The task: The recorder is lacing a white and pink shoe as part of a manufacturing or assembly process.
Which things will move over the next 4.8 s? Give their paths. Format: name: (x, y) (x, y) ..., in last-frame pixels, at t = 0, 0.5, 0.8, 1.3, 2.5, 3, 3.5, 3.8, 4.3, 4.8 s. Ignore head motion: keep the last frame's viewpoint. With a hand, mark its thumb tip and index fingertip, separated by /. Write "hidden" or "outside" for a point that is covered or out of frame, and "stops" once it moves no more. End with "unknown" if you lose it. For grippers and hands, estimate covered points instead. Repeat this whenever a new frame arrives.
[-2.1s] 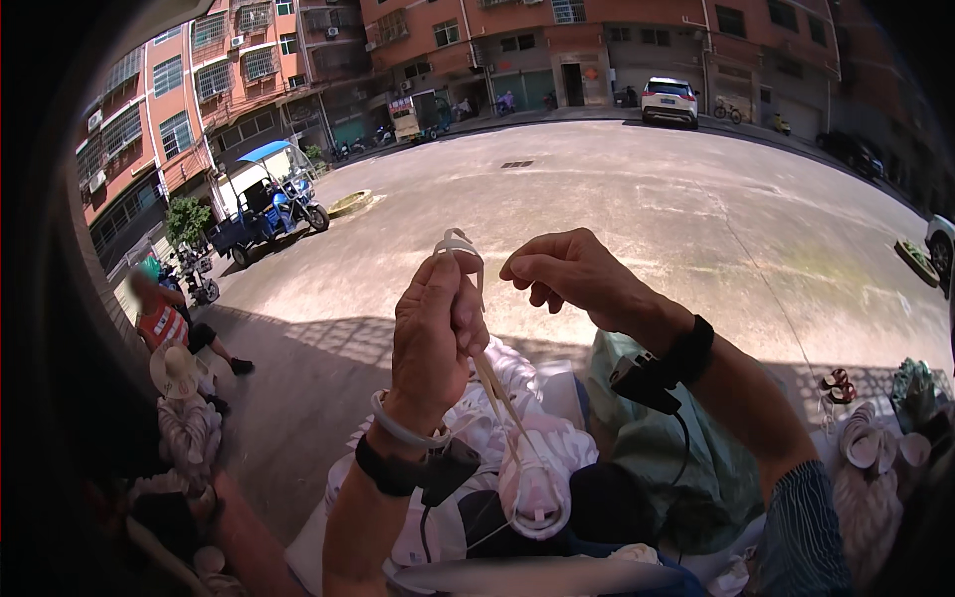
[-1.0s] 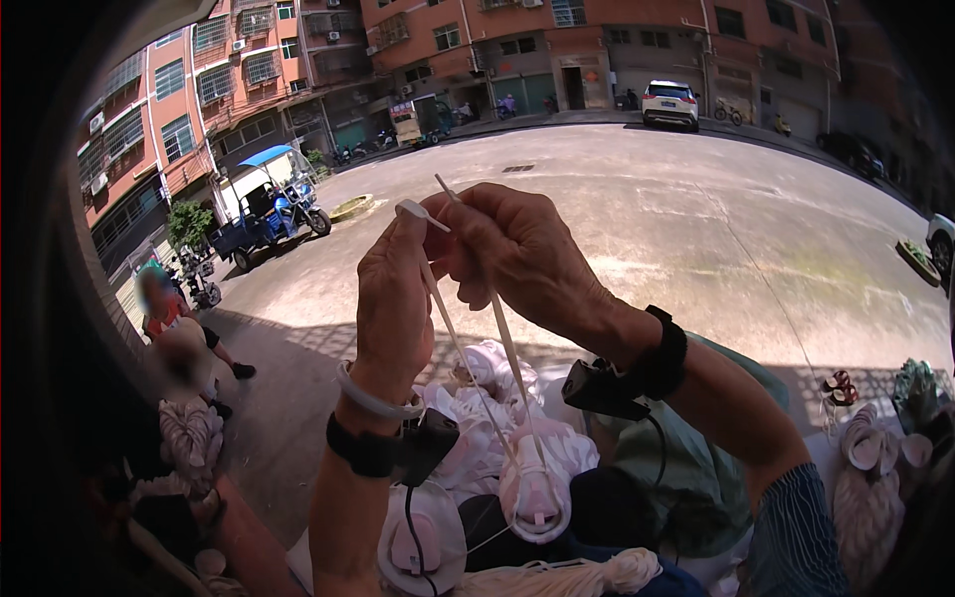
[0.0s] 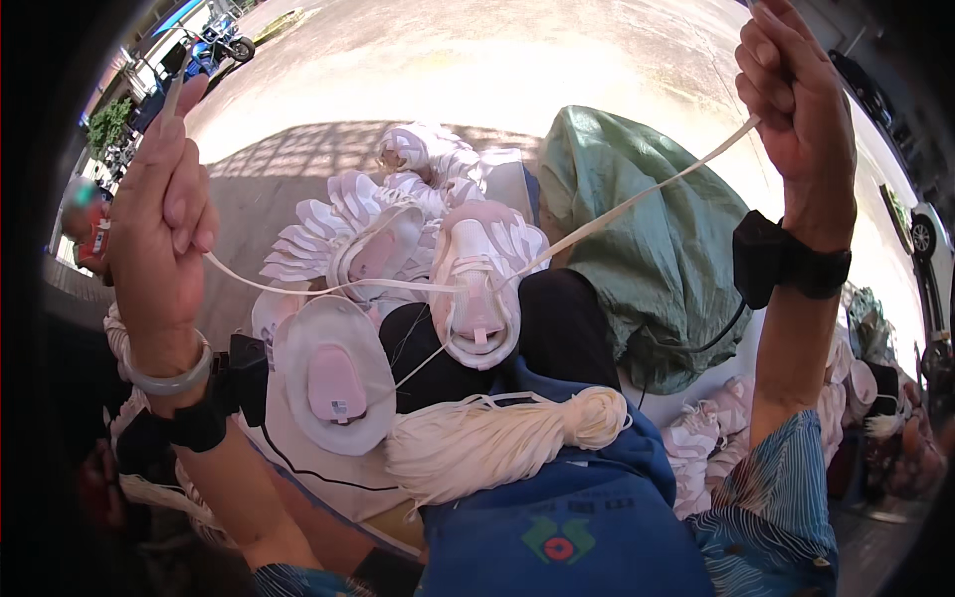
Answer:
white flat shoelace: (492, 284) (468, 276) (468, 279) (479, 271) (481, 270) (487, 270) (487, 267) (481, 269) (483, 267) (475, 268)
left hand: (177, 118)/(216, 71) (434, 267)/(431, 266) (458, 289)/(449, 296) (474, 284)/(465, 291) (468, 278)/(460, 282) (472, 270)/(461, 273) (468, 273)/(463, 275) (458, 269)/(453, 269) (469, 266)/(464, 265) (448, 269)/(444, 261)
right hand: (775, 16)/outside (490, 268)/(490, 265) (475, 280)/(480, 275) (492, 266)/(492, 258) (499, 266)/(506, 265) (506, 256)/(513, 250) (505, 258)/(512, 259) (514, 255)/(518, 253) (500, 264)/(504, 262) (496, 265)/(499, 262)

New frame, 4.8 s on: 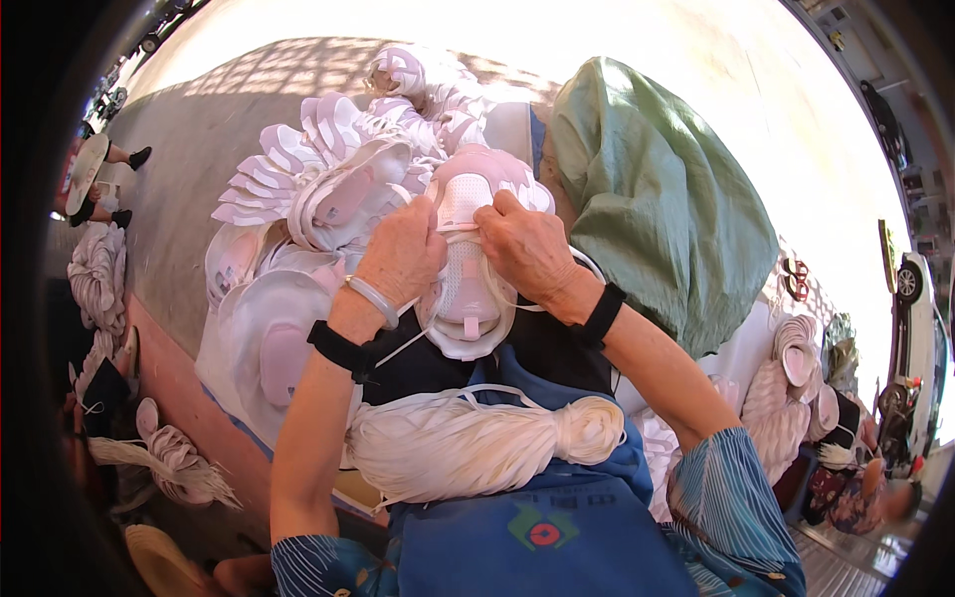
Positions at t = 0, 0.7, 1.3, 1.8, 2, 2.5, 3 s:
left hand: (429, 231)/(426, 221) (437, 230)/(434, 237) (451, 265)/(432, 240) (447, 259)/(434, 233) (444, 263)/(441, 228) (447, 268)/(441, 235) (424, 275)/(423, 265)
right hand: (489, 233)/(493, 229) (499, 246)/(506, 243) (480, 255)/(481, 241) (512, 256)/(517, 246) (520, 264)/(529, 258) (496, 326)/(510, 323) (502, 333)/(502, 329)

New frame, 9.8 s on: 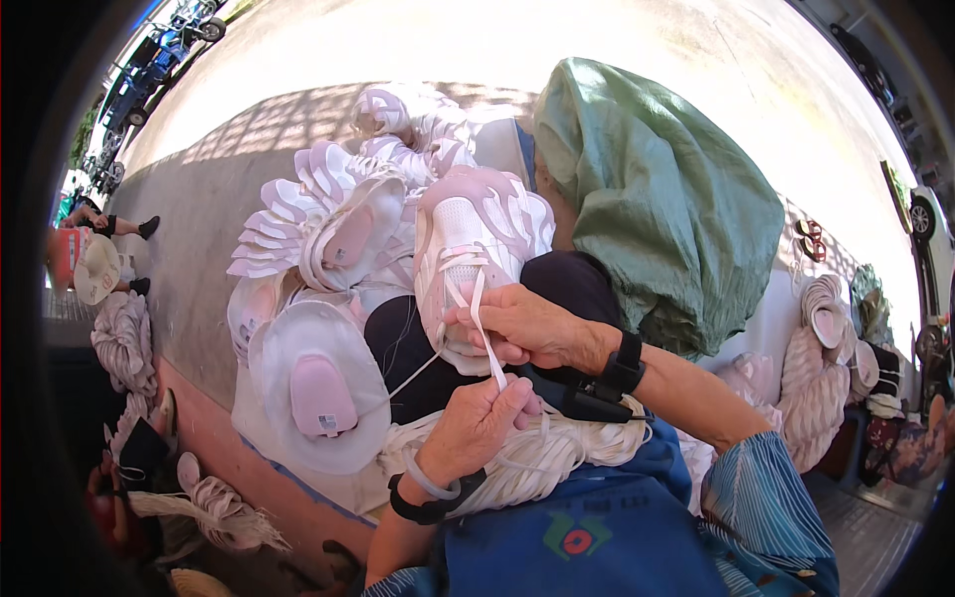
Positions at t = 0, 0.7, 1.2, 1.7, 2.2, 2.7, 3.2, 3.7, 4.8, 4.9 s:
white flat shoelace: (476, 298) (472, 278) (474, 278) (473, 272) (464, 276) (468, 266) (464, 270) (473, 277) stops
left hand: (516, 383)/(525, 412) (181, 512)/(183, 509) (386, 359)/(384, 330) (452, 353)/(430, 337) (411, 301)/(415, 297) (409, 286)/(410, 284) (371, 280)/(370, 260) (419, 313)/(422, 314) (424, 280)/(422, 276) (427, 283)/(426, 281)
right hand: (463, 316)/(460, 346) (594, 270)/(595, 288) (609, 269)/(607, 266) (524, 298)/(516, 274) (532, 294)/(532, 278) (544, 291)/(546, 282) (585, 271)/(579, 263) (564, 367)/(567, 354) (546, 316)/(553, 313) (551, 317)/(556, 313)

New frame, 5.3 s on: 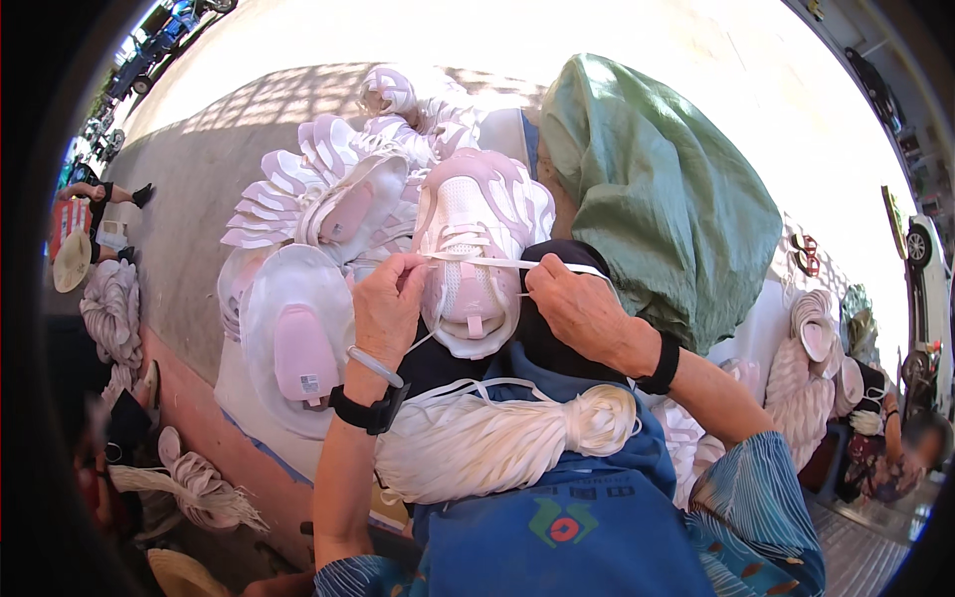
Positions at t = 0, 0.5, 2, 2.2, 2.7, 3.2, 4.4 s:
white and pink shoe upper: (475, 251) (480, 247) (474, 248) (492, 239) (488, 237) (480, 234) (479, 242)
white flat shoelace: (469, 258) (468, 251) (466, 240) (482, 232) (463, 247) stops
left hand: (421, 269)/(420, 266) (441, 294)/(423, 267) (441, 268)/(443, 262) (463, 266)/(462, 262) (467, 302)/(458, 301) (442, 305)/(439, 304) (473, 284)/(467, 278)
right hand: (544, 297)/(541, 286) (522, 255)/(520, 241) (506, 251)/(505, 249) (511, 258)/(514, 252) (486, 250)/(489, 248) (476, 282)/(485, 263) (507, 282)/(506, 262)

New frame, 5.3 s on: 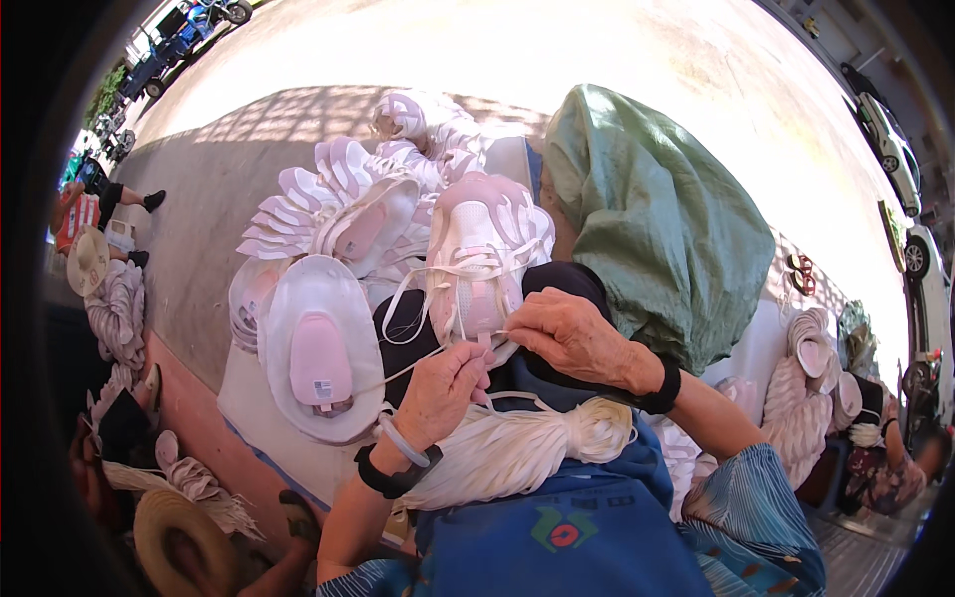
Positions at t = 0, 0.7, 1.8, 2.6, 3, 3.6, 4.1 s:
white and pink shoe upper: (480, 266) (482, 268) (484, 268) (488, 239) (489, 236) (483, 262) (482, 268)
white flat shoelace: (469, 273) (473, 270) (472, 263) (468, 252) (464, 253) (471, 257) (470, 265)
left hand: (483, 361)/(493, 362) (479, 324)/(475, 315) (463, 292)/(461, 289) (460, 289)/(453, 283) (454, 292)/(446, 283) (455, 298)/(456, 286) (462, 289)/(460, 282)
right hand: (518, 340)/(515, 332) (512, 343)/(511, 336) (491, 292)/(496, 290) (474, 294)/(475, 287) (468, 288)/(472, 284) (491, 287)/(497, 287) (489, 285)/(486, 281)

